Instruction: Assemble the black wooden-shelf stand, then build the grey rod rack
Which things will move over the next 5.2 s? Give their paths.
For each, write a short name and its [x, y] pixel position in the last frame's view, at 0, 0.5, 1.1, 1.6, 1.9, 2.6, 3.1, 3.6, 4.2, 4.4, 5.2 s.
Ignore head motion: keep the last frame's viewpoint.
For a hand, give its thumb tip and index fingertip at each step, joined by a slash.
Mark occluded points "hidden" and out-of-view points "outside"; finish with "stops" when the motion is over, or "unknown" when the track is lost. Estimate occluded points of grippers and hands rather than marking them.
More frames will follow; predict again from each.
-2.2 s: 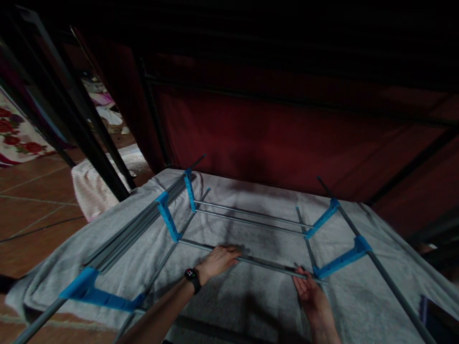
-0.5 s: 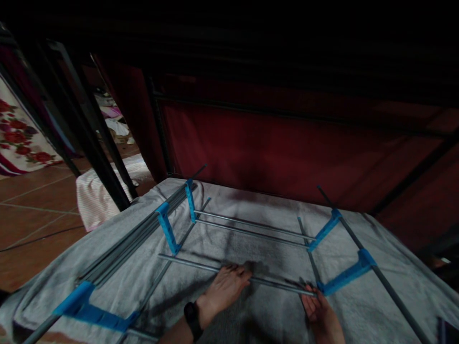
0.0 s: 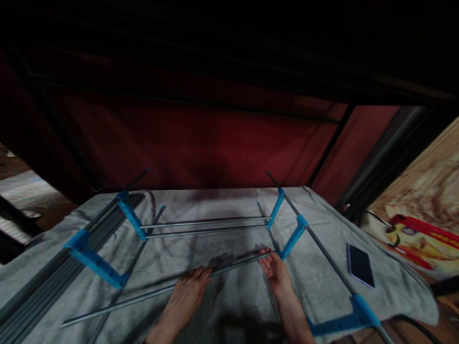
grey metal rod: [191, 280] [186, 274] [197, 260] [196, 254] [195, 255] [202, 245] [203, 243] [198, 275] [208, 278] [210, 278] [204, 274]
left hand: [204, 280]/[214, 273] [211, 267]/[215, 260] [222, 258]/[227, 253] [222, 254]/[231, 246] [219, 250]/[228, 240] [223, 237]/[231, 229] [223, 235]/[231, 228] [218, 268]/[230, 259] [194, 293]/[206, 277] [194, 292]/[206, 276] [201, 279]/[206, 264]
right hand: [268, 251]/[267, 251] [270, 238]/[270, 237] [275, 236]/[274, 234] unknown

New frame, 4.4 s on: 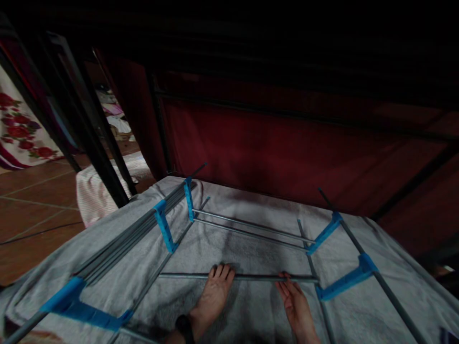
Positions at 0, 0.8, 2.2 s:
left hand: [223, 283]/[235, 273] [231, 274]/[237, 262] [232, 279]/[237, 264]

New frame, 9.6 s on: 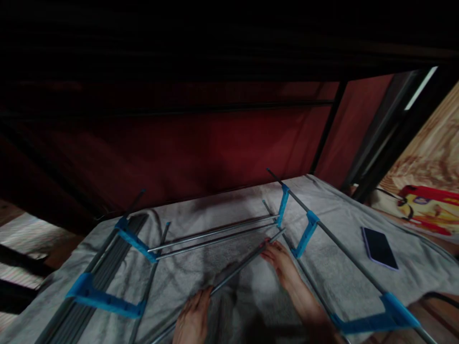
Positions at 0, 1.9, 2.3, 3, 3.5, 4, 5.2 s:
grey metal rod: [217, 287] [221, 272] [224, 270] [225, 270] [227, 271] [228, 272] [215, 261]
left hand: [201, 306]/[213, 289] [206, 282]/[212, 275] [204, 284]/[210, 278] [209, 282]/[213, 273] [210, 281]/[216, 275] [211, 283]/[218, 271] [204, 268]/[209, 262]

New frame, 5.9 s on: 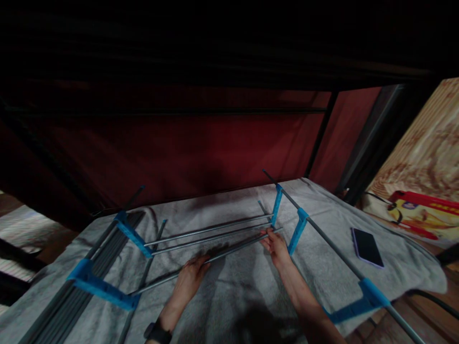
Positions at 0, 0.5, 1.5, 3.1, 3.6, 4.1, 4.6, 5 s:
grey metal rod: [214, 259] [211, 261] [214, 267] [213, 266] [207, 258] [205, 259] [203, 261] [202, 261]
left hand: [208, 263]/[211, 259] [208, 266]/[211, 261] [212, 274]/[217, 265] [214, 271]/[221, 264] [216, 265]/[219, 258] unknown
right hand: [267, 230]/[268, 231] [266, 239]/[266, 239] [267, 251]/[267, 249] [268, 253]/[267, 250] [271, 250]/[271, 246] stops

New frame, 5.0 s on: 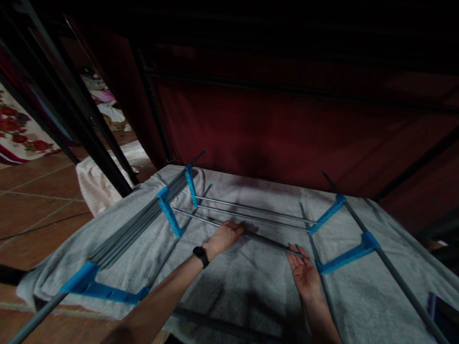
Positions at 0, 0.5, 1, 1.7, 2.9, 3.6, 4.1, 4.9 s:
grey metal rod: [232, 229] [235, 230] [238, 230] [239, 238] stops

